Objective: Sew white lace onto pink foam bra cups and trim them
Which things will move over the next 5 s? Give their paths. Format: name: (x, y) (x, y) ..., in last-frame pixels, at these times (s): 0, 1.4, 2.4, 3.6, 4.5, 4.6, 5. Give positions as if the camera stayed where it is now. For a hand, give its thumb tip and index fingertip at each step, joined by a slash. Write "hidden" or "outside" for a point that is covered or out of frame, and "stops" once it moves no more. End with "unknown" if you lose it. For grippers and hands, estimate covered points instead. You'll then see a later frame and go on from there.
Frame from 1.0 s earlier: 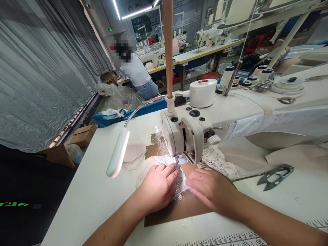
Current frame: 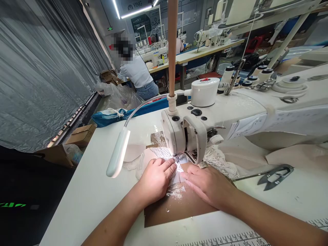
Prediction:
pink foam bra cup with white lace: (164, 160) (164, 177) (162, 214) (167, 225) (169, 234) (169, 235) (170, 229)
black thread snips: (276, 176) (261, 173) (248, 206) (190, 211) (181, 201) (181, 202) (181, 191)
left hand: (168, 176)/(176, 165) (160, 185)/(168, 187) (163, 193)/(159, 186) (162, 205)/(163, 215) (176, 203)/(170, 204) (177, 204)/(169, 206) (175, 194)/(172, 197)
right hand: (190, 178)/(183, 177) (272, 182)/(251, 172) (250, 210)/(228, 188) (190, 199)/(187, 205) (175, 198)/(178, 197) (174, 197)/(178, 199) (173, 193)/(174, 188)

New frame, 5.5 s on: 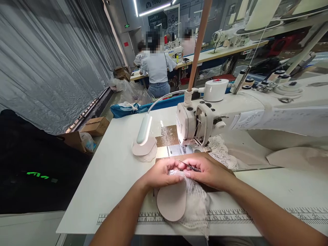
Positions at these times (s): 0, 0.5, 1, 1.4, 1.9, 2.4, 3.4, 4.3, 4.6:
pink foam bra cup with white lace: (175, 200) (171, 197) (172, 196) (174, 198) (183, 190) (179, 188) (179, 191) (182, 187) (181, 189)
black thread snips: (192, 168) (191, 158) (190, 170) (189, 166) (187, 169) (184, 184) (180, 186) (193, 162) (193, 164)
left hand: (184, 179)/(183, 172) (182, 174)/(180, 177) (180, 172)/(179, 177) (183, 172)/(183, 177) (175, 169)/(174, 157) (170, 185)/(162, 194) (163, 205)/(173, 205) (165, 207)/(166, 206) (165, 184)/(160, 174)
right hand: (183, 172)/(181, 174) (188, 158)/(184, 157) (182, 172)/(182, 171) (181, 170)/(179, 162) (183, 172)/(189, 174) (180, 192)/(181, 186) (179, 203)/(173, 186) (188, 163)/(189, 165) unknown

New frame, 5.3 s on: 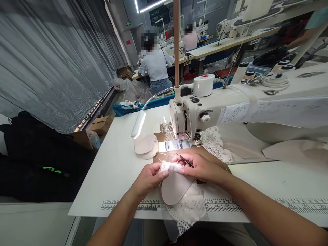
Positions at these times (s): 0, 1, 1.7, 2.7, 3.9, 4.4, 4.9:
pink foam bra cup with white lace: (177, 187) (179, 187) (179, 186) (180, 175) (179, 167) (177, 167) (176, 167)
black thread snips: (186, 161) (185, 163) (187, 163) (191, 156) (190, 163) stops
left hand: (170, 173)/(171, 172) (174, 167)/(173, 166) (171, 165)/(171, 168) (174, 159)/(176, 150) (172, 151)/(175, 148) (174, 137)/(177, 137) unknown
right hand: (177, 168)/(174, 164) (175, 165)/(183, 171) (178, 166)/(183, 169) (188, 158)/(192, 162) (194, 161)/(183, 155) (195, 160)/(187, 158) (192, 160)/(189, 160)

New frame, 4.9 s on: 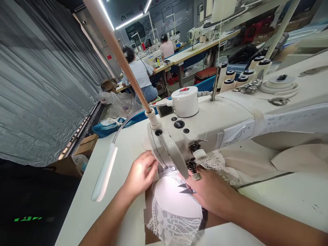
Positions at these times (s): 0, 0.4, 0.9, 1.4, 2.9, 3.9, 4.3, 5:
pink foam bra cup with white lace: (175, 200) (181, 206) (181, 204) (173, 200) (171, 197) (167, 182) (163, 203) (166, 229)
black thread snips: (188, 189) (187, 188) (187, 187) (190, 192) (188, 193) (189, 188) (195, 182) (202, 175)
right hand: (193, 187)/(189, 186) (192, 185)/(180, 178) (193, 185)/(181, 176) (196, 188)/(183, 183) (195, 190)/(182, 182) (195, 185)/(184, 183) (192, 183)/(189, 174) (316, 194)/(293, 175)

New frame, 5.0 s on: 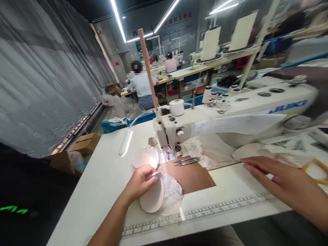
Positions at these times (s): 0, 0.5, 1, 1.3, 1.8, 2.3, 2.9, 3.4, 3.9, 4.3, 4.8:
pink foam bra cup with white lace: (156, 192) (150, 183) (152, 185) (151, 185) (151, 186) (150, 188) (153, 196) (155, 195) (155, 203) (151, 207) (151, 207)
red and yellow handled scissors: (313, 171) (313, 171) (313, 171) (313, 171) (313, 171) (313, 171) (301, 170) (323, 197) (208, 202) (168, 185) (165, 184)
loose white lace fabric: (197, 150) (197, 150) (228, 162) (221, 155) (210, 151) (217, 150) (225, 154) stops
left hand: (156, 177)/(154, 181) (148, 171)/(148, 170) (150, 172)/(150, 174) (150, 171)/(150, 174) (150, 171)/(149, 177) (150, 171)/(149, 176) (153, 175)/(153, 179) (155, 179)/(155, 185) (157, 184)/(157, 185) (156, 186)/(161, 185) (156, 186)/(162, 187)
right hand: (244, 168)/(237, 160) (303, 161)/(297, 159) (255, 171)/(236, 148) (240, 158)/(231, 157) (209, 158)/(204, 150) (215, 147)/(212, 149) (309, 179)/(304, 164) (311, 203)/(306, 186) (217, 207)/(204, 184) (184, 195)/(188, 190) (180, 193)/(191, 193)

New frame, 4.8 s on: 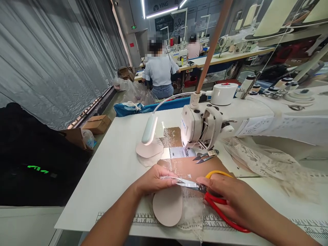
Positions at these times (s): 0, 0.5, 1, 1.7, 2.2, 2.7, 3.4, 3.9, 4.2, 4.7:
pink foam bra cup with white lace: (171, 204) (170, 204) (170, 204) (170, 206) (171, 204) (170, 204) (163, 197) (204, 199) stops
pink foam bra cup with white lace: (149, 150) (149, 150) (149, 150) (149, 150) (149, 150) (149, 150) (152, 153) (162, 185) (164, 187) (166, 188)
red and yellow handled scissors: (207, 190) (202, 188) (199, 183) (199, 181) (202, 182) (199, 182) (183, 213) (206, 170) (189, 155) (187, 153)
left hand: (178, 183)/(183, 184) (177, 183)/(181, 182) (177, 183)/(180, 183) (178, 183)/(179, 186) (180, 183)/(181, 184) (179, 183)/(179, 187) (158, 151)/(161, 139) (168, 166)/(165, 166) (168, 166)/(169, 167) (168, 166)/(170, 166)
right hand: (204, 195)/(216, 198) (200, 198)/(204, 194) (203, 187)/(197, 181) (198, 185)/(199, 182) (199, 202)/(203, 190) (195, 194)/(195, 189) (177, 207)/(171, 205) (201, 183)/(201, 183) (191, 174)/(186, 170) (192, 173)/(186, 167)

